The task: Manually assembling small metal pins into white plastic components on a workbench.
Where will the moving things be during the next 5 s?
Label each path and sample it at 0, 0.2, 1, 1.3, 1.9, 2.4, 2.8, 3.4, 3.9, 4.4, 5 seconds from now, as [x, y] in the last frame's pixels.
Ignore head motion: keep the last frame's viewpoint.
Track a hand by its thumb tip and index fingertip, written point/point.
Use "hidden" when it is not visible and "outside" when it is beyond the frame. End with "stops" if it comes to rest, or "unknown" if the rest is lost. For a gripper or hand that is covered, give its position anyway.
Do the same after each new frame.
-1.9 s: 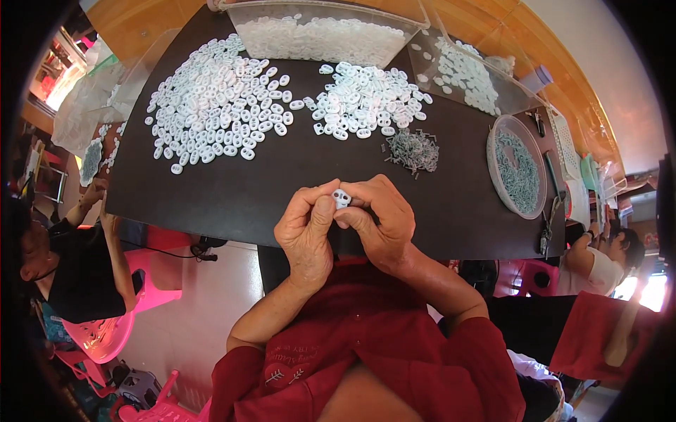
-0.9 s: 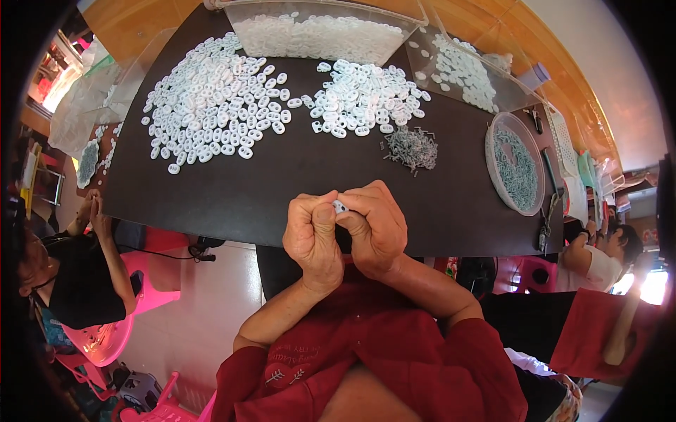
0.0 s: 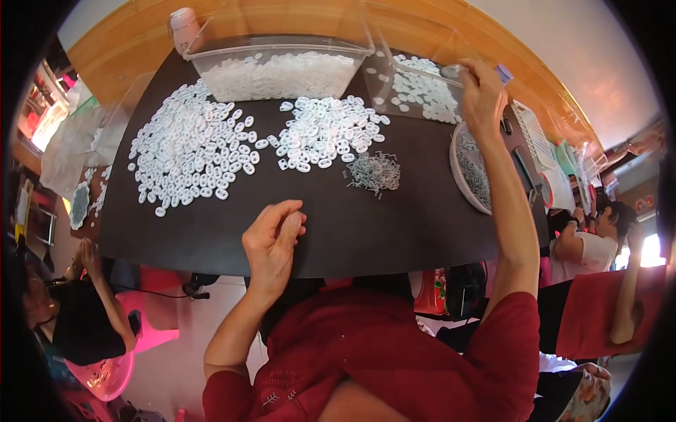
small white plastic insert: hidden hidden [293, 187] [315, 211] [315, 224] [316, 225] [314, 226] [319, 225] stops
left hand: [294, 213]/[296, 203] [281, 188]/[284, 179] [289, 178]/[285, 182] [310, 199]/[312, 210] [315, 219]/[316, 218] [314, 222]/[317, 219] [317, 229]/[317, 217] [321, 224]/[324, 221] [323, 228]/[326, 227] stops
right hand: [463, 74]/[464, 64] [451, 82]/[451, 68] [347, 197]/[342, 190] [324, 210]/[324, 207] [342, 216]/[341, 212] [387, 199]/[389, 196] [381, 198]/[387, 198] [339, 226]/[339, 216] [337, 231]/[335, 219] [336, 231]/[334, 218] [331, 230]/[330, 219]

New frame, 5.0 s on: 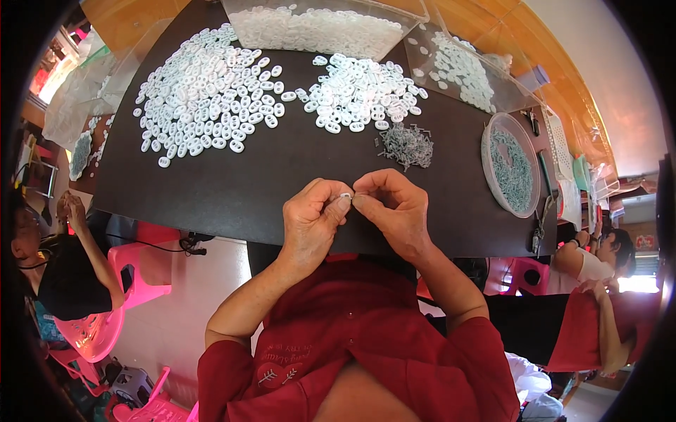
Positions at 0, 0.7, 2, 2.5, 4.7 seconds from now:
small white plastic insert: [344, 196] [336, 190] [334, 191] [329, 186] [327, 193]
small metal spring pin: [352, 196] [346, 189] [344, 189] [338, 185] [334, 190]
white oval plastic shell: [357, 127] [357, 127] [355, 157] [348, 187] [343, 184]
left hand: [348, 197]/[349, 198] [338, 190]/[342, 186] [335, 191]/[338, 186] [330, 186]/[334, 180] [330, 195]/[330, 185]
right hand: [356, 200]/[357, 187] [366, 162]/[366, 152] [361, 159]/[361, 151] [355, 191]/[356, 183] [351, 183]/[341, 173]

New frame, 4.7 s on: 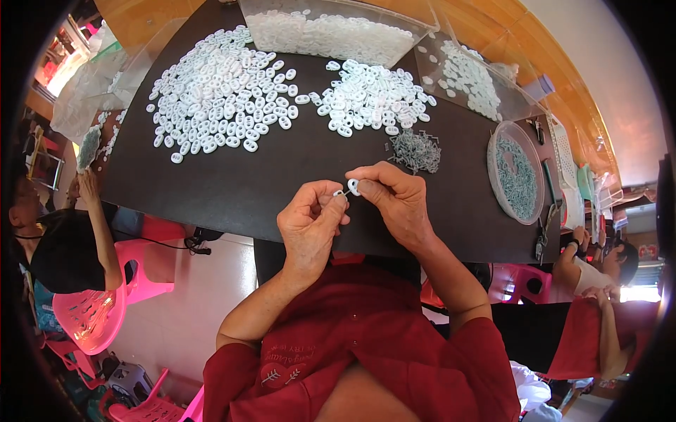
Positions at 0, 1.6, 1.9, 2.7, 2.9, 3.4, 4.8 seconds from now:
small white plastic insert: [338, 194] [346, 194] [346, 194] [346, 194] [348, 195] [347, 200] [350, 206]
white oval plastic shell: [354, 187] [349, 189] [346, 189] [349, 189] [351, 189] [350, 198] [351, 205]
right hand: [362, 185]/[352, 175] [360, 188]/[356, 181] [356, 189]/[352, 184] [353, 198]/[354, 178] [352, 202]/[356, 182] [349, 205]/[355, 186] [350, 205]/[356, 194]

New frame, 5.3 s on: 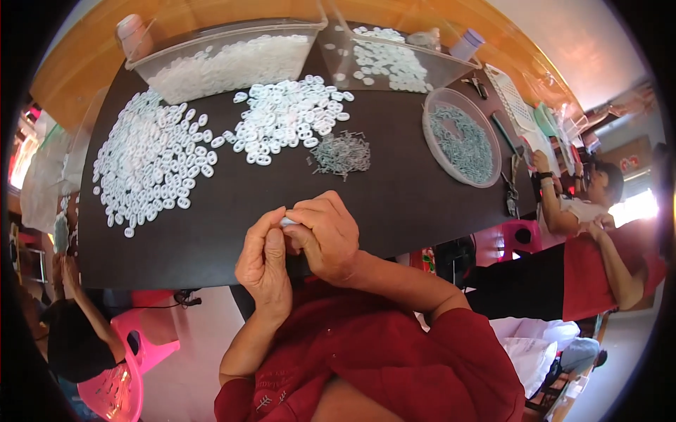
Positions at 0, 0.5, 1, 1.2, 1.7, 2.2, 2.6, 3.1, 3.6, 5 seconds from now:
white oval plastic shell: [288, 222] [430, 46] hidden hidden hidden hidden hidden hidden hidden hidden
small white plastic insert: hidden hidden hidden [254, 156] [257, 199] stops
small white plastic insert: hidden hidden hidden hidden hidden hidden [265, 199] [288, 210] stops
left hand: [271, 229]/[272, 212] [278, 217]/[278, 205] [243, 153]/[250, 141] [243, 160]/[253, 150] [222, 137]/[230, 126] [231, 134]/[229, 131] [269, 198]/[269, 199] [291, 209]/[291, 212] [290, 209]/[290, 210] [288, 214]/[290, 213]
right hand: [291, 225]/[293, 213] [434, 52]/[437, 46] [417, 64]/[418, 56] [406, 95]/[405, 87] [380, 146]/[378, 136] [361, 169]/[357, 161] [344, 178]/[340, 169] [335, 172]/[327, 171] [322, 169]/[322, 170] [299, 214]/[299, 203]

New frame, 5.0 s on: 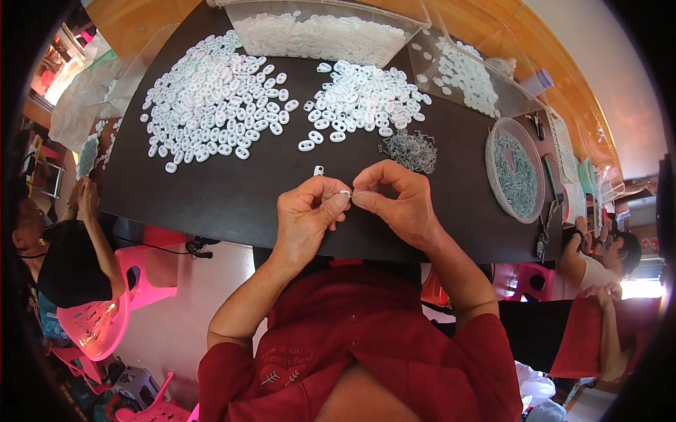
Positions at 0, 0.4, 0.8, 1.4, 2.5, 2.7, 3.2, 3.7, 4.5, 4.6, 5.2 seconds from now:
small white plastic insert: [344, 193] [339, 190] [336, 195] [333, 194] [327, 191] [326, 191] [324, 192] [328, 197] stops
small metal spring pin: [352, 195] [346, 191] [342, 194] [340, 195] [336, 191] [335, 190] [333, 188] [336, 193] hidden hidden hidden
white oval plastic shell: [337, 136] [337, 136] [337, 136] [337, 136] [338, 137] [343, 150] [347, 179] [341, 185] [331, 189] stops
left hand: [347, 194]/[348, 194] [339, 190]/[344, 186] [337, 195]/[341, 189] [331, 195]/[335, 186] [325, 194]/[328, 184] [324, 193]/[328, 182] [327, 194]/[329, 182] [333, 199]/[330, 179] [329, 195]/[329, 174] [329, 197]/[330, 173] [324, 192]/[326, 172]
right hand: [357, 198]/[359, 187] [351, 193]/[354, 183] [346, 194]/[349, 184] [348, 193]/[345, 187] [350, 139]/[344, 134] [351, 151]/[346, 143] [353, 178]/[346, 168] [349, 185]/[341, 175] [341, 188]/[336, 183] [343, 186]/[337, 183] [340, 202]/[335, 181]

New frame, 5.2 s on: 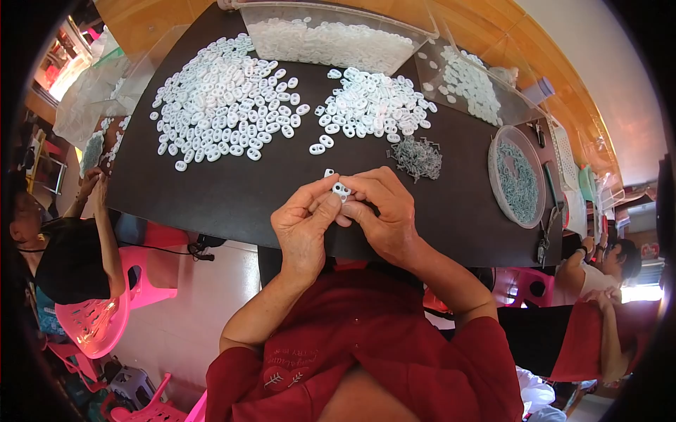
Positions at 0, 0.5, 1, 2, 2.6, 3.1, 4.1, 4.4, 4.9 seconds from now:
small white plastic insert: [340, 195] [340, 196] [337, 200] [342, 206] [340, 206] [342, 212] hidden hidden hidden
white oval plastic shell: [341, 190] [341, 191] [338, 195] [343, 205] [341, 205] [343, 210] hidden hidden hidden
left hand: [334, 195]/[335, 175] [332, 196]/[334, 177] [326, 196]/[330, 180] [332, 206]/[336, 195] [327, 208]/[332, 193] [332, 213]/[336, 201] [315, 201]/[311, 180] [312, 179]/[312, 167] [330, 182]/[332, 179]
right hand: [349, 204]/[345, 184] [348, 205]/[347, 181] [340, 209]/[343, 185] [343, 206]/[349, 194] [340, 211]/[350, 194] [343, 211]/[348, 198] [469, 89]/[471, 80] [491, 70]/[491, 61] [417, 146]/[415, 138]

